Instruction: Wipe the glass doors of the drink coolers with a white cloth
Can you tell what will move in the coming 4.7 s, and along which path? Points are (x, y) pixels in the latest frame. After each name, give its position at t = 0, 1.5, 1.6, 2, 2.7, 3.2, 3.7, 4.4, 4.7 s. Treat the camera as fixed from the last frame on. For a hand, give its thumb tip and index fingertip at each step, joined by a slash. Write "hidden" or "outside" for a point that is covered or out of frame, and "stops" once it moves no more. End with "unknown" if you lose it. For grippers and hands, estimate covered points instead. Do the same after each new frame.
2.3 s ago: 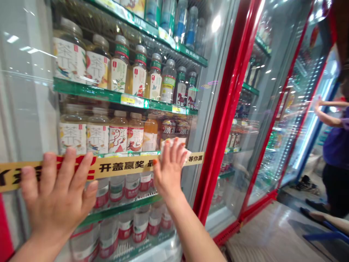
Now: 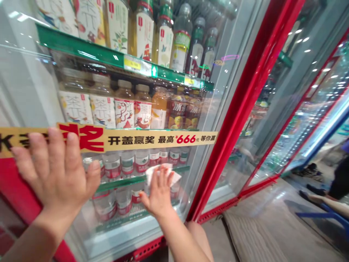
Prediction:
white cloth: (162, 175) (91, 162) (74, 173) (85, 211) (121, 162) (152, 176) (124, 156) (157, 100) outside
left hand: (104, 164)/(69, 136) (111, 168)/(102, 145) (102, 168)/(91, 146) (113, 200)/(91, 189) (134, 170)/(133, 153) (156, 181)/(166, 168) (135, 171)/(144, 148) (155, 127)/(166, 101) (168, 45)/outside
right hand: (135, 192)/(148, 169) (190, 151)/(199, 135) (189, 153)/(198, 139) (185, 156)/(194, 142) (185, 157)/(194, 143) (183, 156)/(195, 143) (183, 156)/(195, 143) (185, 155)/(194, 142) (187, 154)/(187, 144)

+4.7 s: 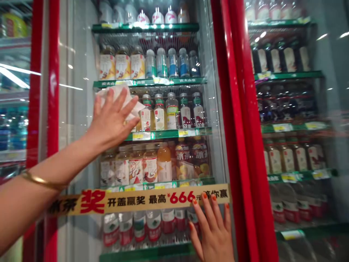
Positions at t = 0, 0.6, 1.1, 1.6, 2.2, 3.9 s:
white cloth: (120, 102) (213, 157) (206, 106) (178, 163) (192, 157) (200, 223)
left hand: (143, 129)/(138, 108) (206, 165)/(222, 152) (212, 127)/(216, 107) (168, 172)/(173, 144) (89, 201)/(83, 176) unknown
right hand: (196, 219)/(192, 204) (198, 218)/(195, 207) (201, 221)/(197, 207) (221, 218)/(226, 187) (175, 162)/(196, 139) (181, 227)/(192, 211)

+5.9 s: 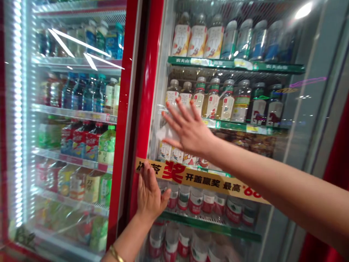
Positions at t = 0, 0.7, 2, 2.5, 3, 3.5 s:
white cloth: (170, 132) (154, 149) (213, 158) (205, 176) (209, 195) (234, 190)
left hand: (168, 189)/(150, 170) (165, 185)/(149, 173) (167, 182)/(162, 165) (168, 185)/(161, 166) (168, 186)/(162, 167) (167, 187)/(158, 167)
right hand: (164, 141)/(159, 117) (150, 149)/(143, 126) (217, 159)/(235, 135) (197, 179)/(218, 159) (203, 198)/(226, 183) (228, 193)/(256, 182)

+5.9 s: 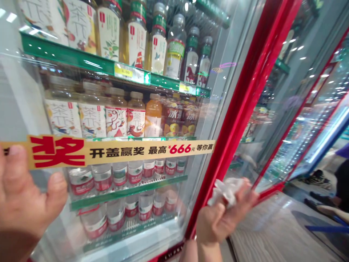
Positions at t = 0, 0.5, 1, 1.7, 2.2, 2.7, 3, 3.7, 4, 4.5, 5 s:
white cloth: (226, 192) (183, 152) (30, 34) (111, 98) (140, 101) (201, 132) (115, 172) (190, 172) (169, 196) (186, 195) (188, 181)
right hand: (208, 196)/(240, 194) (182, 146)/(194, 130) (2, 57)/outside (105, 108)/(103, 56) (132, 105)/(148, 61) (185, 132)/(212, 118) (117, 169)/(130, 140) (170, 174)/(186, 161) (163, 192)/(181, 180) (176, 195)/(191, 185) (182, 180)/(205, 175)

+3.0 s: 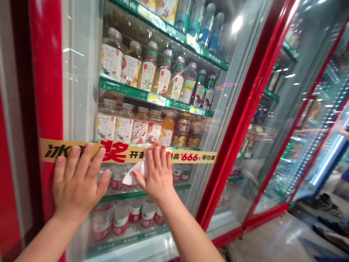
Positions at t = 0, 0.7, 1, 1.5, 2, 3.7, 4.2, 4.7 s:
white cloth: (141, 172) (195, 180) (177, 200) (191, 202) (194, 187) (204, 62) (224, 46) (240, 42)
left hand: (112, 171)/(104, 152) (112, 172)/(103, 153) (111, 184)/(108, 169) (121, 202)/(123, 189) (123, 199)/(125, 188) unknown
right hand: (140, 170)/(155, 148) (178, 181)/(192, 169) (171, 197)/(188, 186) (181, 202)/(196, 192) (188, 187)/(208, 183) (190, 75)/(216, 48) (207, 54)/(235, 35) (220, 50)/(248, 34)

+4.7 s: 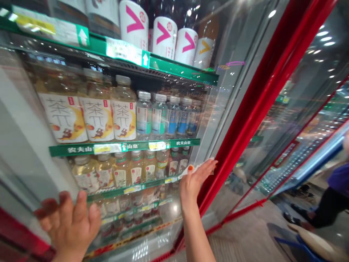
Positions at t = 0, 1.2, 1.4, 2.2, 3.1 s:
white cloth: (195, 167) (61, 177) (27, 97) (164, 179) (154, 198)
left hand: (93, 209)/(78, 199) (92, 213)/(45, 224) (97, 210)/(52, 224) (91, 214)/(59, 211) (95, 210)/(81, 204)
right hand: (179, 170)/(203, 162) (55, 197)/(1, 185) (5, 143)/outside (155, 181)/(171, 166) (154, 195)/(175, 191)

